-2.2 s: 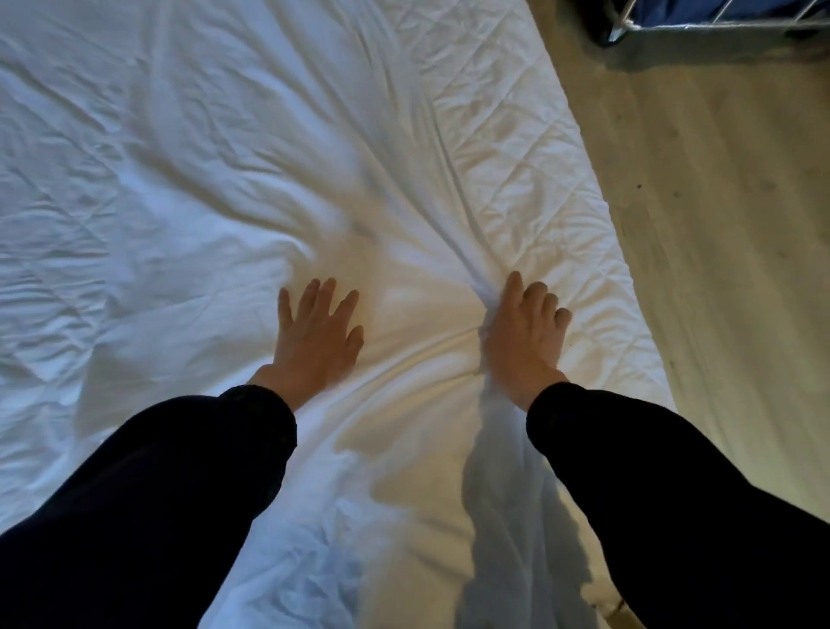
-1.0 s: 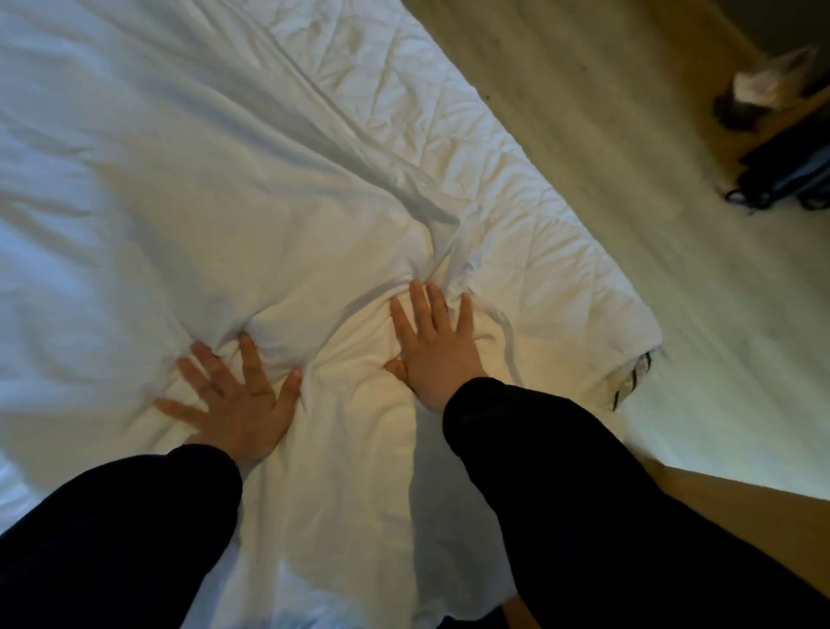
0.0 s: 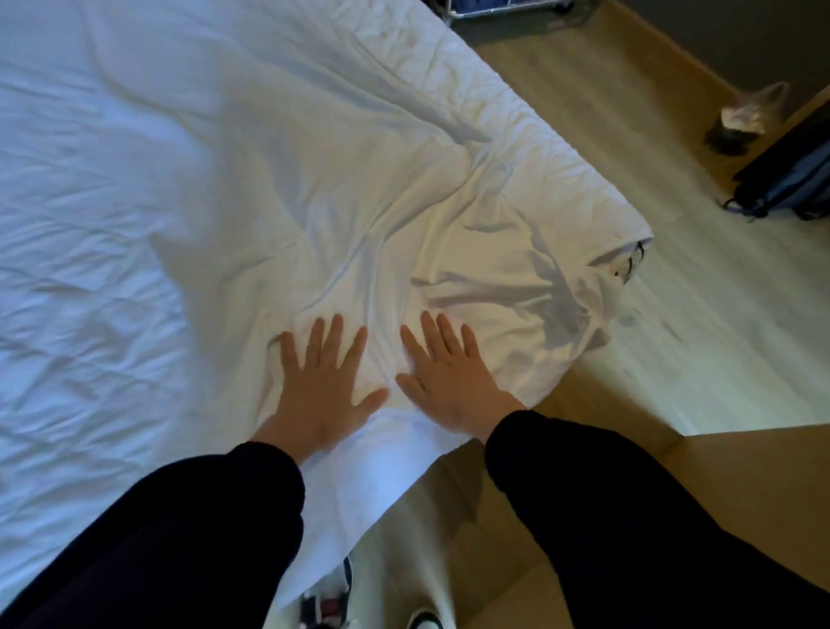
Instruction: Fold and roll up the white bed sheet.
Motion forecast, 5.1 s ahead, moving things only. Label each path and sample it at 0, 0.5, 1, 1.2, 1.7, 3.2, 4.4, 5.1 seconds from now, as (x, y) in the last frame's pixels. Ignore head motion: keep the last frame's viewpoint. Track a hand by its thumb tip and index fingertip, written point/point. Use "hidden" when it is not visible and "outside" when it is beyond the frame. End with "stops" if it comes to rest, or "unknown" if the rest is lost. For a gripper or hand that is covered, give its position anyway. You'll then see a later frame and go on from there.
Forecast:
white bed sheet: (344, 208) (311, 235) (316, 259) (314, 272) (253, 209) (238, 201) (280, 210) (204, 101)
left hand: (379, 393)/(358, 341) (322, 558)/(334, 443) outside/(287, 523) (253, 565)/(256, 560) (186, 519)/(195, 545) outside/(237, 574) outside/(447, 622) (166, 425)/(205, 370)
right hand: (399, 373)/(405, 325) (378, 431)/(392, 374) (362, 553)/(346, 474) (312, 582)/(324, 484) (374, 511)/(367, 467) (419, 495)/(422, 421) (557, 549)/(544, 526) (528, 400)/(508, 379)

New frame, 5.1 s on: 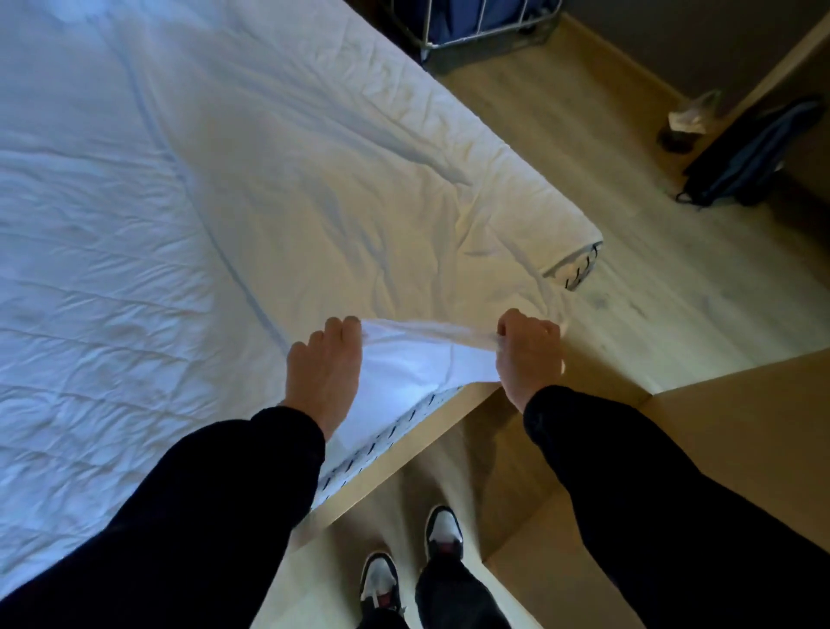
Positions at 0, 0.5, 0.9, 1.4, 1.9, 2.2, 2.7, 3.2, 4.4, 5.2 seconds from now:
white bed sheet: (331, 195) (341, 178) (331, 164) (277, 127) (305, 171) (312, 170) (317, 177) (286, 229) (210, 160) (284, 227)
left hand: (319, 375)/(339, 342) (300, 267)/(311, 234) (261, 249)/(270, 234) (255, 186)/(237, 152) (312, 262)/(305, 237) (339, 283)/(322, 271) (276, 336)/(293, 289) (201, 445)/(240, 387) (117, 227)/(115, 180) (291, 324)/(264, 292)
right hand: (519, 348)/(507, 337) (485, 255)/(484, 252) (438, 231)/(428, 218) (343, 139)/(340, 100) (394, 215)/(395, 195) (369, 285)/(366, 245) (411, 268)/(402, 255) (391, 389)/(374, 379) (327, 173)/(306, 132) (307, 305)/(314, 271)

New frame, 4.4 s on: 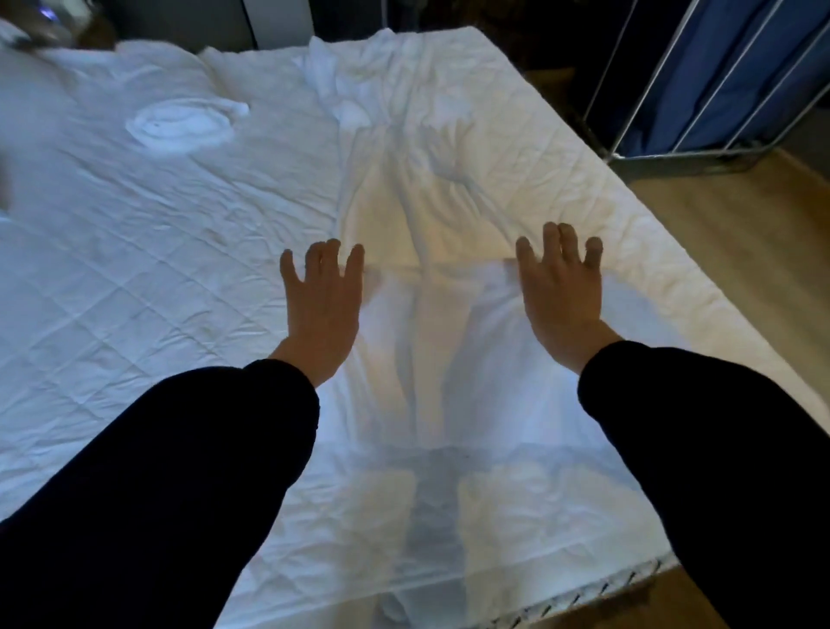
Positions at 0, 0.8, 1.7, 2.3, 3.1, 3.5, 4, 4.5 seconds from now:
white bed sheet: (434, 259) (453, 319) (448, 340) (456, 332) (450, 422) (442, 361) (394, 223) (413, 208)
left hand: (331, 302)/(345, 257) (428, 423)/(411, 377) (425, 419)/(412, 377) (401, 454)/(411, 391) outside/(375, 556) (316, 611)/(380, 541) (329, 394)/(355, 378) (380, 387)/(384, 329)
right hand: (542, 297)/(536, 252) (452, 410)/(467, 371) (451, 410)/(469, 365) (475, 436)/(462, 395) (501, 608)/(455, 569) (533, 609)/(472, 575) (495, 397)/(471, 384) (492, 382)/(465, 334)

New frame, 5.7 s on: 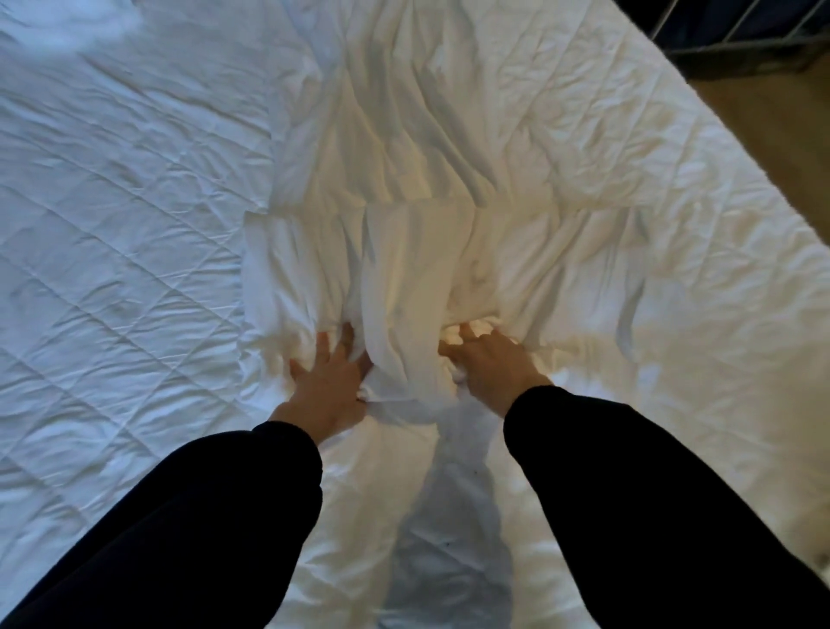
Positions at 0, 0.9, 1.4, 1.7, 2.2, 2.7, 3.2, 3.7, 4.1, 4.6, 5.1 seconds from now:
white bed sheet: (415, 240) (337, 66) (393, 130) (403, 156) (408, 180) (385, 284) (330, 366) (194, 215) (235, 276) (140, 362) (225, 233)
left hand: (365, 394)/(375, 334) (213, 198)/(230, 112) (359, 302)/(362, 204) (381, 293)/(382, 225) (364, 302)/(382, 252) (332, 461)/(359, 398) outside/(290, 556) outside/(169, 590) outside outside outside/(199, 612)
right hand: (464, 369)/(436, 349) (496, 157)/(475, 42) (432, 309)/(420, 215) (434, 304)/(414, 241) (446, 306)/(417, 273) (445, 463)/(404, 421) outside/(366, 580) outside outside outside outside/(404, 628)

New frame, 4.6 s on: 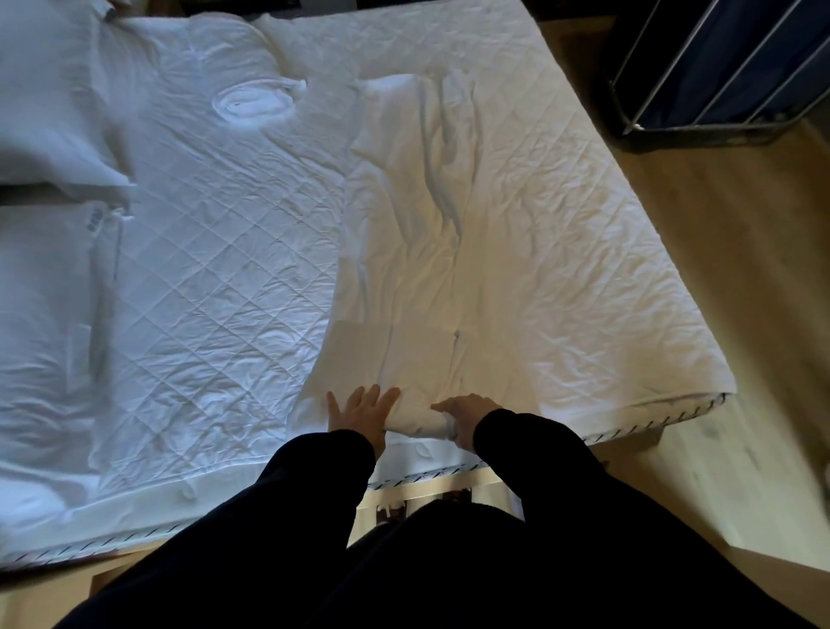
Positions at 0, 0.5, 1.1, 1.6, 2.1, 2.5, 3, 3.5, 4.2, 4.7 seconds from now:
white bed sheet: (409, 279) (413, 255) (433, 220) (434, 234) (437, 253) (432, 246) (431, 284) (423, 239) (429, 232) (430, 238)
left hand: (377, 419)/(394, 380) (380, 373)/(396, 350) (398, 287)/(398, 260) (411, 333)/(412, 301) (395, 321)/(414, 299) (398, 341)/(417, 319) (385, 384)/(411, 364) (366, 270)/(371, 247) (389, 316)/(397, 265) (382, 295)/(398, 269)
right hand: (447, 430)/(428, 416) (467, 378)/(448, 360) (455, 270)/(437, 242) (451, 333)/(444, 298) (447, 335)/(447, 335) (456, 335)/(447, 327) (456, 379)/(449, 368) (466, 245)/(458, 237) (448, 312)/(438, 266) (450, 289)/(441, 275)

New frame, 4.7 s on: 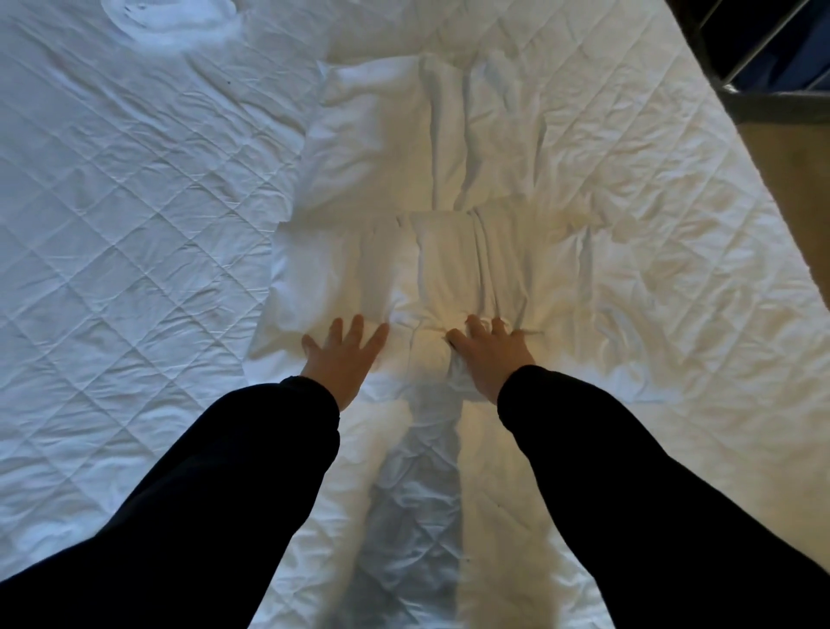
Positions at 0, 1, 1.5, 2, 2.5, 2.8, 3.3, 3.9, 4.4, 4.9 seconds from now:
white bed sheet: (441, 266) (423, 415) (414, 343) (448, 277) (447, 278) (457, 306) (448, 420) (416, 364) (460, 274) (462, 263)
left hand: (350, 363)/(381, 319) (315, 547)/(352, 496) (289, 338)/(278, 305) (383, 380)/(381, 294) (351, 348)/(380, 295) (351, 382)/(379, 332) (344, 507)/(376, 451) (308, 350)/(329, 298) (366, 353)/(370, 273) (360, 333)/(382, 259)
right hand: (470, 360)/(454, 331) (481, 568)/(457, 531) (504, 324)/(485, 288) (444, 370)/(457, 292) (472, 339)/(454, 305) (480, 370)/(458, 341) (479, 498)/(454, 459) (496, 346)/(478, 318) (464, 341)/(455, 269) (473, 337)/(460, 277)

